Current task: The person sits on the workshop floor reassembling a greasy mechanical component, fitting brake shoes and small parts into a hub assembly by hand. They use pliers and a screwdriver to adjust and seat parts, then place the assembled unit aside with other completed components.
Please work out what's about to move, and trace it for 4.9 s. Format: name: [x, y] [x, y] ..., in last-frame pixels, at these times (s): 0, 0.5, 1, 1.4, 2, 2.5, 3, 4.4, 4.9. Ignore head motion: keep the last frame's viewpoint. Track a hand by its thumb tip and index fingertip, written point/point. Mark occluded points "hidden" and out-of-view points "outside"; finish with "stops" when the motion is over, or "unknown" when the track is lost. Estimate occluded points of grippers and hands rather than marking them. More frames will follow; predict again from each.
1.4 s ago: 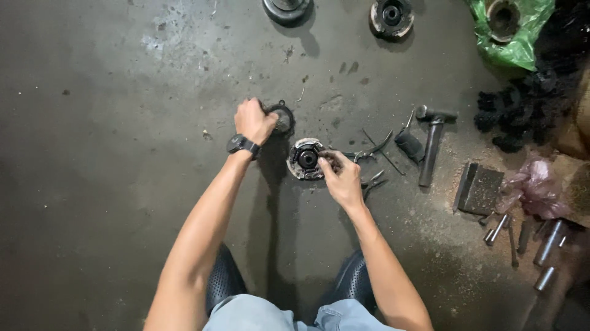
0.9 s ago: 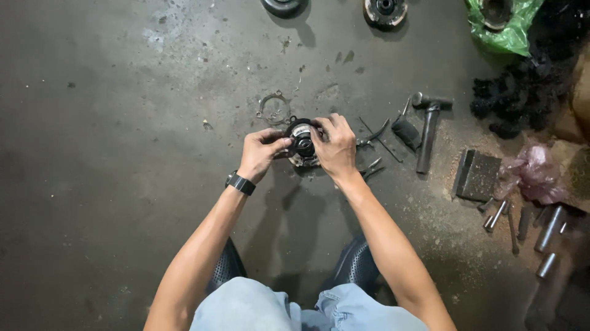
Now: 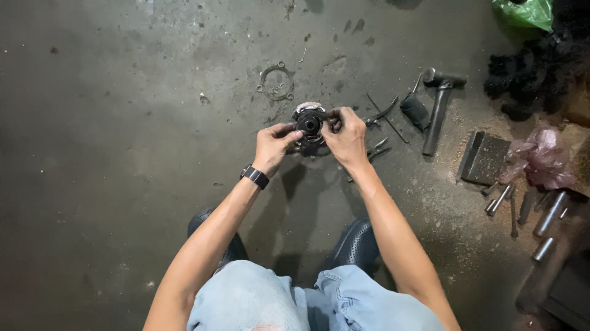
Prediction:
dark-handled pliers: [374, 119] [374, 119] [374, 119] [374, 119] [374, 119] [366, 126] [382, 124] [355, 128] [354, 125]
left hand: [299, 134]/[297, 127] [294, 134]/[293, 128] [294, 133]/[290, 130] [294, 132]/[288, 130] [292, 124]/[289, 117] [293, 122]/[291, 115] [293, 121]/[290, 115] [297, 125]/[288, 117] [300, 125]/[288, 117]
right hand: [326, 122]/[332, 115] [335, 129]/[333, 127] [330, 125]/[330, 124] [339, 114]/[338, 113] [383, 113]/[387, 118] [354, 138]/[373, 122] [371, 122]/[371, 121] [346, 120]/[341, 116] [344, 119]/[341, 119]

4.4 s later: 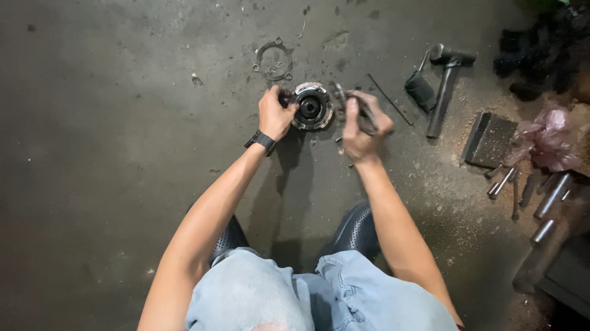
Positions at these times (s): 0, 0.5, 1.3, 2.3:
thin metal ring with three eyelets: [274, 61] [274, 61] [275, 56] [295, 119]
dark-handled pliers: [358, 109] [356, 105] [366, 128] [366, 128]
left hand: [295, 105]/[286, 96] [298, 106]/[286, 97] [263, 61]/[258, 57] [280, 123]/[280, 117]
right hand: [347, 99]/[343, 95] [345, 99]/[342, 98] [327, 101]/[337, 99] [309, 128]/[305, 125]

